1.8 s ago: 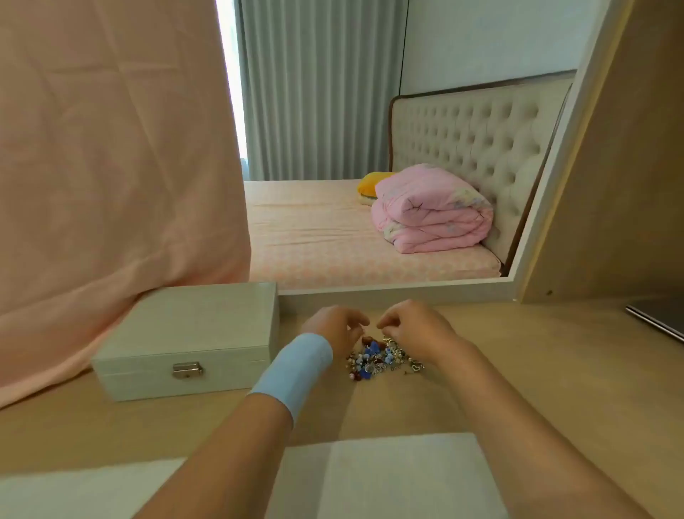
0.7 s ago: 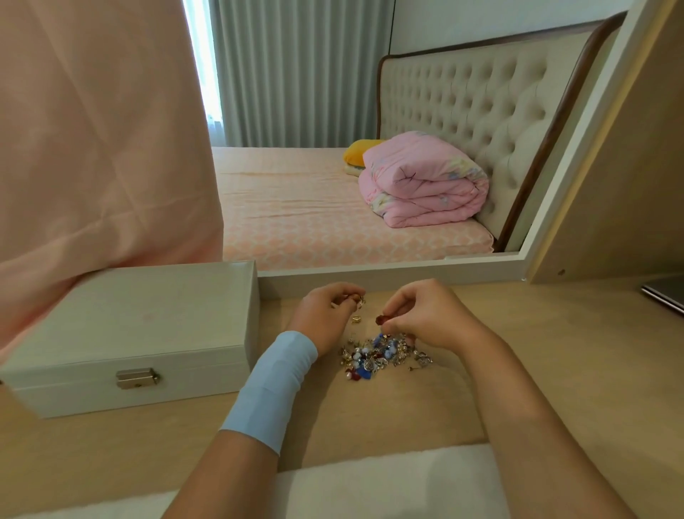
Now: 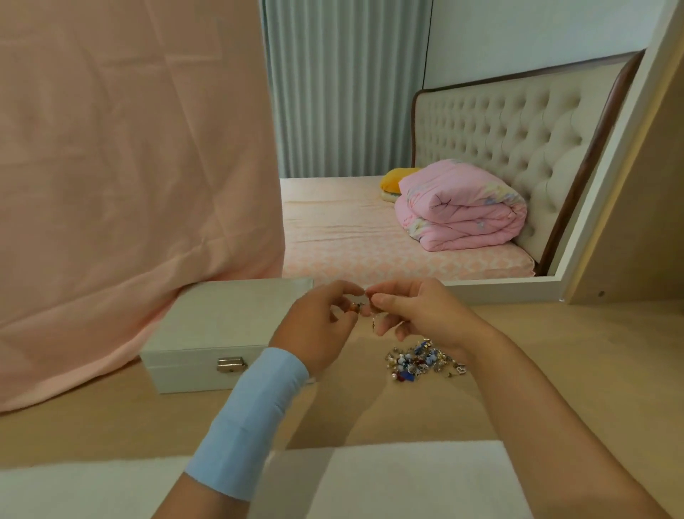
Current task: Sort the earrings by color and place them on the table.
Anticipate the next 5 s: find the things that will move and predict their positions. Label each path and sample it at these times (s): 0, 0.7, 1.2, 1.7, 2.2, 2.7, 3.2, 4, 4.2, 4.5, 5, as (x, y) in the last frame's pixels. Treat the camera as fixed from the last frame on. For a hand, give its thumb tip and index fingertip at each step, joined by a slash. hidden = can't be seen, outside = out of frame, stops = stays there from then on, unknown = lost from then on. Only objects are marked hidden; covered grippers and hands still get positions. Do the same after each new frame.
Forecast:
red rose earring with pearl drop: (356, 308) (155, 417) (153, 424) (147, 419) (142, 420) stops
red rose earring with pearl drop: (374, 307) (189, 401) (161, 418) (164, 416) (158, 418) (158, 415) stops
blue bow earring with beads: (427, 358) (427, 358) (427, 358) (427, 358) (427, 358) (427, 358) (427, 358) (408, 329) (398, 323) (378, 325) (385, 331)
left hand: (353, 310)/(365, 295) (147, 398)/(156, 409) (139, 393)/(147, 396) (140, 409)/(142, 402) (135, 418)/(139, 410) (220, 402)/(227, 394) (383, 350)/(397, 349) (408, 336)/(409, 320) (404, 327)/(403, 320) (380, 328)/(380, 327) (387, 336)/(388, 333)
right hand: (374, 300)/(366, 295) (191, 385)/(180, 385) (160, 404)/(159, 406) (158, 408)/(168, 408) (151, 409)/(155, 403) (236, 387)/(233, 380) (417, 339)/(402, 332) (410, 325)/(411, 321) (404, 315)/(406, 311) (407, 363)/(399, 354) (400, 371)/(399, 366)

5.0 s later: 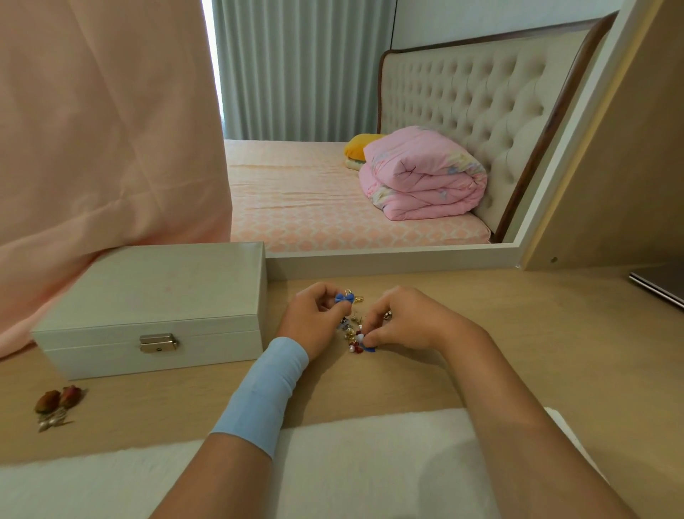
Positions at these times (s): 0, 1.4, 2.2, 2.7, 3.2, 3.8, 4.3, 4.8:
blue bow earring with beads: (345, 300) (345, 300) (347, 294) (335, 296) (323, 294) (162, 409) (154, 416) (134, 413)
blue bow earring with beads: (367, 342) (368, 332) (371, 287) (362, 299) (354, 299) (192, 401) (180, 414) (186, 404)
left hand: (348, 305)/(348, 302) (349, 303)/(349, 301) (347, 294)/(357, 276) (357, 293)/(359, 298) (350, 285)/(346, 297) (151, 401)/(168, 396) (143, 394)/(155, 382) (164, 415)/(165, 408)
right hand: (361, 341)/(360, 336) (380, 337)/(362, 329) (376, 290)/(362, 280) (363, 291)/(354, 294) (350, 285)/(345, 293) (187, 373)/(181, 395) (177, 383)/(184, 401) (175, 378)/(183, 396)

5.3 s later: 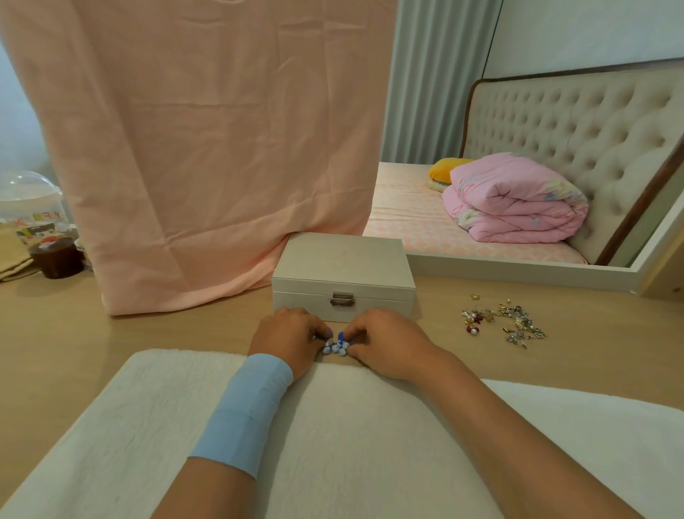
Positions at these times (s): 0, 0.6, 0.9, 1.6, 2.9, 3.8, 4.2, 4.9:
dark red flower pearl earring: (472, 330) (472, 330) hidden hidden (404, 348) (392, 350) stops
dark red flower pearl earring: (476, 317) (476, 317) (474, 317) (469, 317) (419, 352) (399, 350) (390, 349) hidden
left hand: (326, 332)/(334, 327) (342, 323)/(348, 319) (454, 325)/(461, 324) (469, 326)/(470, 326) (412, 351)/(413, 341) (467, 325)/(477, 323) (484, 315)/(497, 312) (492, 297)/(490, 288)
right hand: (344, 345)/(340, 337) (367, 325)/(357, 312) (465, 312)/(454, 304) (477, 315)/(472, 310) (429, 355)/(422, 347) (517, 322)/(509, 319) (519, 333)/(515, 328) (482, 285)/(488, 289)

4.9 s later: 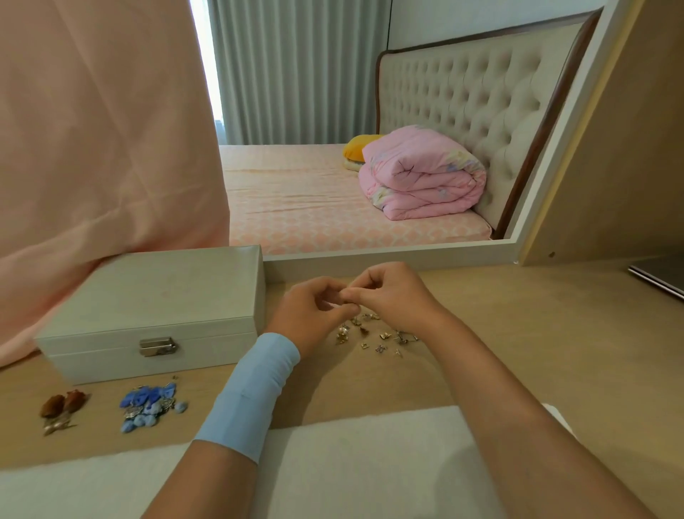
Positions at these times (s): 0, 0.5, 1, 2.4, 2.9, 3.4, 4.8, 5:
left hand: (355, 307)/(352, 295) (319, 297)/(324, 287) (341, 285)/(342, 285) (354, 286)/(352, 286) (358, 295)/(355, 295) (362, 268)/(364, 273) (380, 293)/(386, 287) (374, 310)/(381, 307)
right hand: (341, 295)/(348, 299) (345, 325)/(336, 319) (380, 264)/(380, 263) (380, 299)/(381, 297) (375, 300)/(378, 298) (394, 272)/(393, 269) (396, 300)/(394, 300) (405, 312)/(402, 312)

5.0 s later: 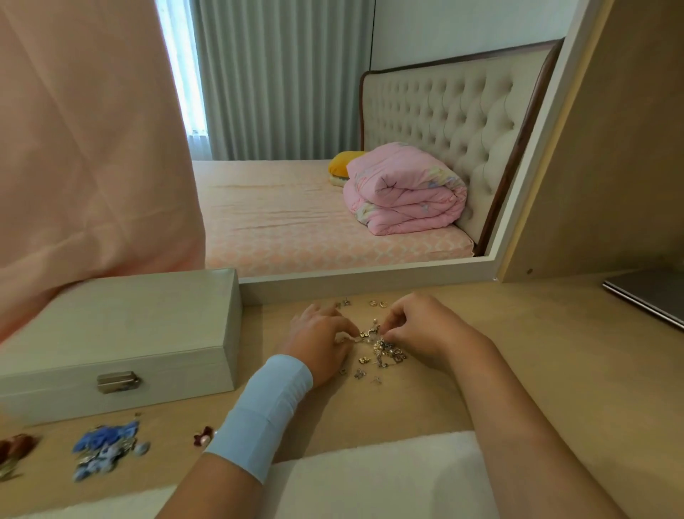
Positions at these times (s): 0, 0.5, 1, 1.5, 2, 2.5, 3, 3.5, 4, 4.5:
left hand: (353, 334)/(360, 330) (348, 325)/(359, 314) (344, 309)/(338, 313) (344, 346)/(347, 346) (304, 331)/(315, 333) (302, 323)/(311, 324) (326, 314)/(330, 314) (342, 337)/(342, 336) (343, 316)/(345, 299) (329, 304)/(326, 306)
right hand: (384, 335)/(381, 335) (378, 318)/(377, 308) (370, 316)/(369, 313) (381, 351)/(383, 348) (371, 328)/(368, 326) (355, 321)/(348, 310) (369, 308)/(352, 299) (374, 322)/(367, 316) (350, 299)/(348, 300) (329, 302)/(332, 315)

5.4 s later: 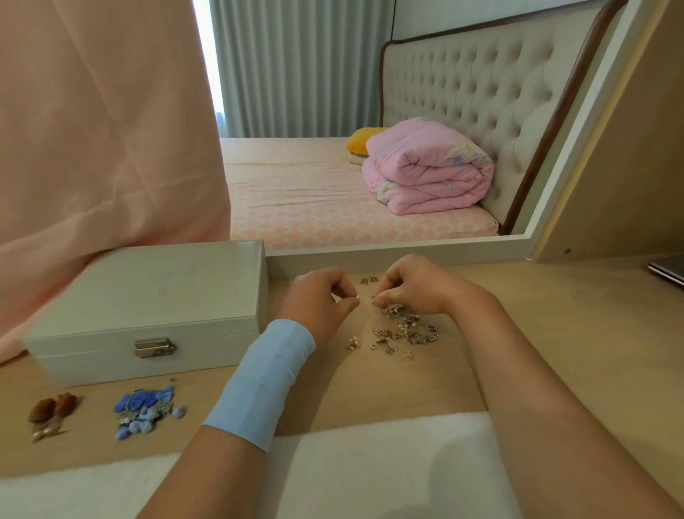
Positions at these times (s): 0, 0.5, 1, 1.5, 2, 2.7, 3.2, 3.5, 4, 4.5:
left hand: (354, 297)/(354, 300) (316, 369)/(323, 372) (330, 385)/(338, 389) (364, 361)/(372, 363) (377, 358)/(377, 359) (416, 343)/(421, 341) (403, 387)/(410, 379) (376, 325)/(388, 323) (403, 322)/(399, 307) (368, 310)/(370, 314)
right hand: (373, 303)/(374, 303) (359, 300)/(356, 301) (371, 371)/(368, 374) (393, 344)/(382, 342) (378, 357)/(376, 357) (450, 326)/(437, 316) (429, 343)/(422, 331) (411, 359)/(403, 346) (394, 308)/(398, 320) (394, 352)/(389, 344)

